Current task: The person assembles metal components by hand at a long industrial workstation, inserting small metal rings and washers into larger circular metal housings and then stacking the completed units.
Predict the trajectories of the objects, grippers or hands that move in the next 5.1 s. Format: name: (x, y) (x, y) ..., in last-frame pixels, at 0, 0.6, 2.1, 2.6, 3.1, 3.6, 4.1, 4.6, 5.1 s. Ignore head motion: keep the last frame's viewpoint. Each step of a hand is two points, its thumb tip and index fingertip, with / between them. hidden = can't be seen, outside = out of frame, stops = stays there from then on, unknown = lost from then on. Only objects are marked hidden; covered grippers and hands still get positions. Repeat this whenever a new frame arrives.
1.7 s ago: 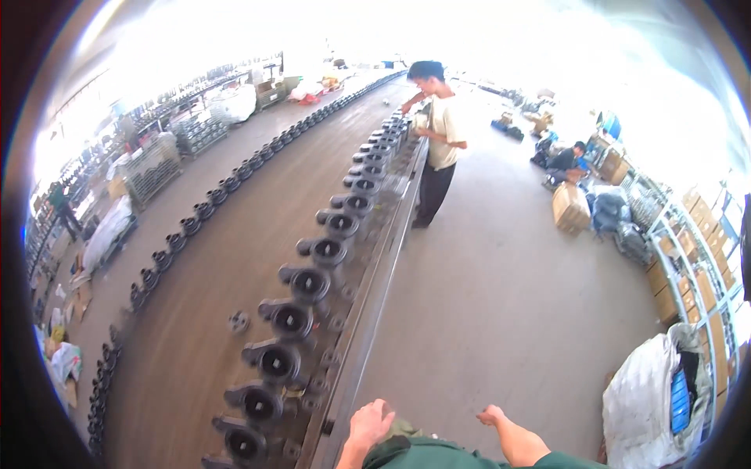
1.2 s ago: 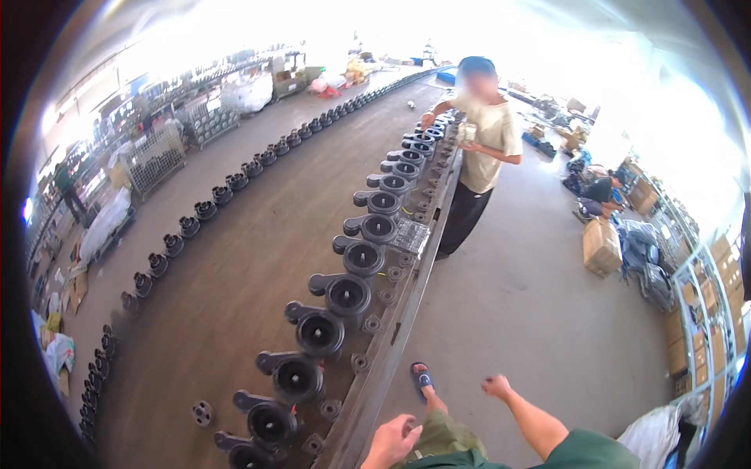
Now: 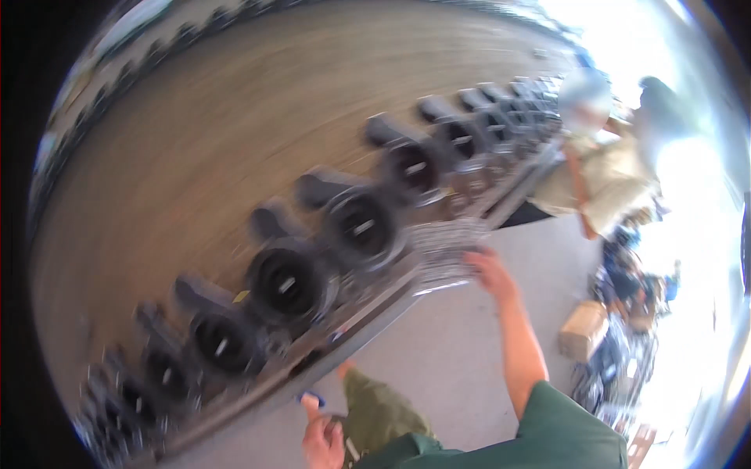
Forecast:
clear plastic tray of metal parts: (446, 252) outside outside (145, 463) (149, 455) (148, 457) (149, 455) (145, 461) (142, 464)
clear plastic tray lid: (446, 250) outside outside (143, 466) (149, 454) (149, 452) stops
left hand: (339, 426)/(327, 418) outside (143, 454)/(132, 439) outside outside outside/(166, 465) (172, 468)/(164, 462) outside outside
right hand: (463, 253)/(466, 250) outside outside outside/(170, 468) (178, 462)/(182, 460) (174, 465)/(178, 463) (172, 467)/(175, 462) (169, 468)/(178, 468) outside/(150, 461)

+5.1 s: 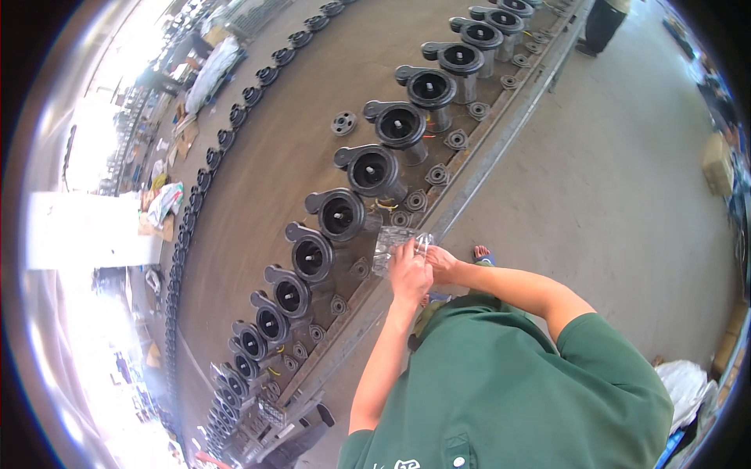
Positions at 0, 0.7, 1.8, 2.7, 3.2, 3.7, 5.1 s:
clear plastic tray lid: (402, 247) (404, 243) (391, 250) (292, 255) (288, 234) stops
left hand: (425, 264)/(420, 259) (397, 268)/(393, 268) (369, 267)/(366, 273) (269, 301)/(282, 303) (380, 282)/(361, 263) (373, 283)/(353, 272) (400, 283)/(404, 285)
right hand: (419, 278)/(402, 264) (400, 267)/(383, 255) (399, 276)/(383, 258) (397, 278)/(381, 256) (416, 280)/(408, 233) (428, 288)/(421, 242) (410, 278)/(418, 265)

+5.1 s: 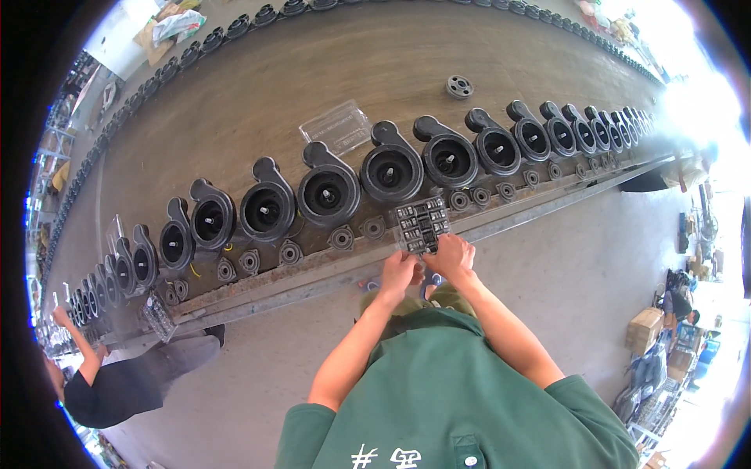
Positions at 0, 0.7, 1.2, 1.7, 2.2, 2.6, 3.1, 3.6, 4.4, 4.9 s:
stack of small metal rings: hidden (381, 243) (358, 239) (294, 235) (273, 236) (262, 243) (251, 258) (222, 265) (186, 242) (164, 255)
small metal seal ring: hidden (399, 193) (387, 174) stops
small metal seal ring: hidden hidden hidden hidden hidden hidden (260, 235) (222, 227) (214, 222) (214, 222)
left hand: (415, 255)/(416, 259) (373, 232)/(388, 223) (336, 231)/(351, 212) (290, 234)/(305, 215) (269, 233)/(280, 223) (258, 243)/(267, 219) (241, 262)/(249, 231) (223, 275)/(224, 247) (183, 240)/(188, 233) (161, 253)/(165, 251)
right hand: (429, 256)/(442, 249) (400, 195)/(407, 193) (373, 217)/(372, 195) (326, 220)/(328, 196) (323, 198)/(328, 179) (275, 220)/(278, 210) (254, 245)/(250, 229) (226, 239)/(223, 222) (247, 235)/(245, 219) (397, 244)/(399, 241)

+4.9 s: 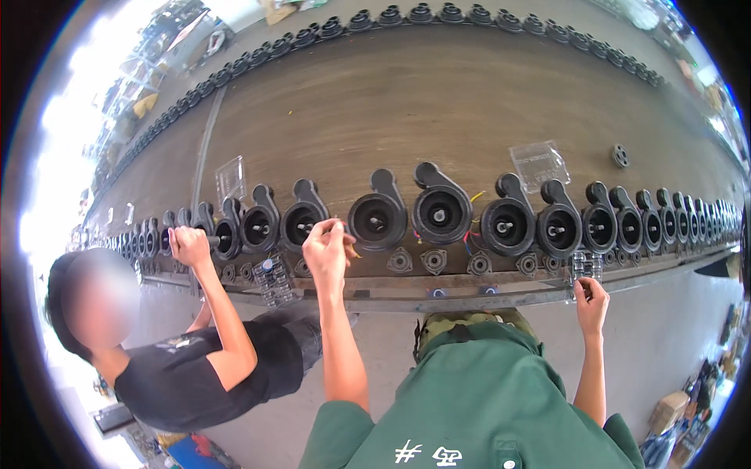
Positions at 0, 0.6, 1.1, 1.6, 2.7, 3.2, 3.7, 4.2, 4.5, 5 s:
clear plastic tray of metal parts: (586, 272) (586, 272) (586, 272) (586, 272) (586, 272) (586, 272) (584, 272) (573, 268) (573, 264) (601, 263)
left hand: (340, 223)/(342, 222) (389, 242)/(378, 223) (382, 246)/(364, 233) (399, 245)/(379, 229) (383, 243)/(368, 230) (377, 232)/(364, 223) (476, 287)/(465, 302) (571, 299)/(567, 303) (569, 288)/(566, 290) (596, 270)/(603, 274)
right hand: (580, 284)/(581, 281) (554, 291)/(556, 287) (454, 262)/(456, 256) (395, 213)/(391, 208) (387, 223)/(387, 215) (387, 207)/(393, 199) (579, 294)/(586, 291) (569, 281)/(575, 281) (567, 280)/(572, 278) (601, 289)/(611, 277)

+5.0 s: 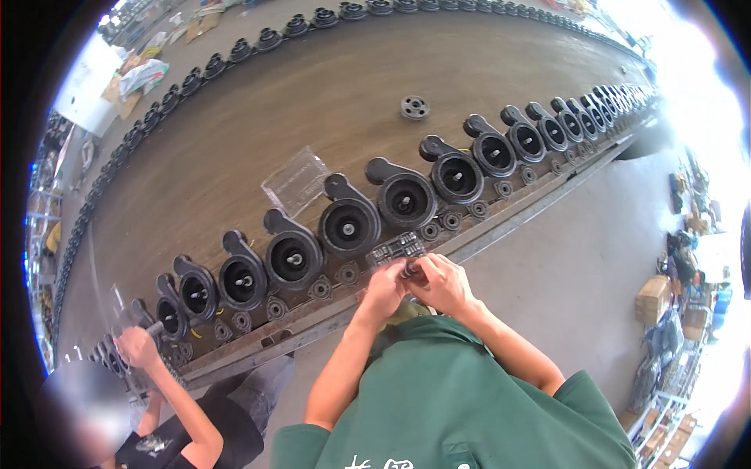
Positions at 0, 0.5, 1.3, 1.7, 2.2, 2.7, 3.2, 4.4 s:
clear plastic tray of metal parts: (397, 252) (417, 262) stops
stack of small metal rings: (410, 270) (432, 248) (427, 225) (409, 232) (411, 238) (478, 206) hidden (539, 175)
small metal seal ring: hidden hidden (416, 217) (394, 208) (412, 194) stops
small metal seal ring: hidden hidden hidden hidden hidden (516, 167) (521, 140) hidden
left hand: (401, 260)/(415, 260) (424, 247)/(434, 234) (423, 213)/(426, 211) (396, 221)/(411, 218) (396, 229)/(412, 217) (482, 205)/(483, 194) (477, 154)/(469, 164) (522, 155)/(538, 157)
right hand: (410, 282)/(418, 262) (443, 249)/(441, 230) (459, 213)/(452, 195) (421, 202)/(419, 197) (425, 227)/(415, 208) (516, 175)/(516, 161) (522, 146)/(519, 135) (550, 178)/(550, 163)

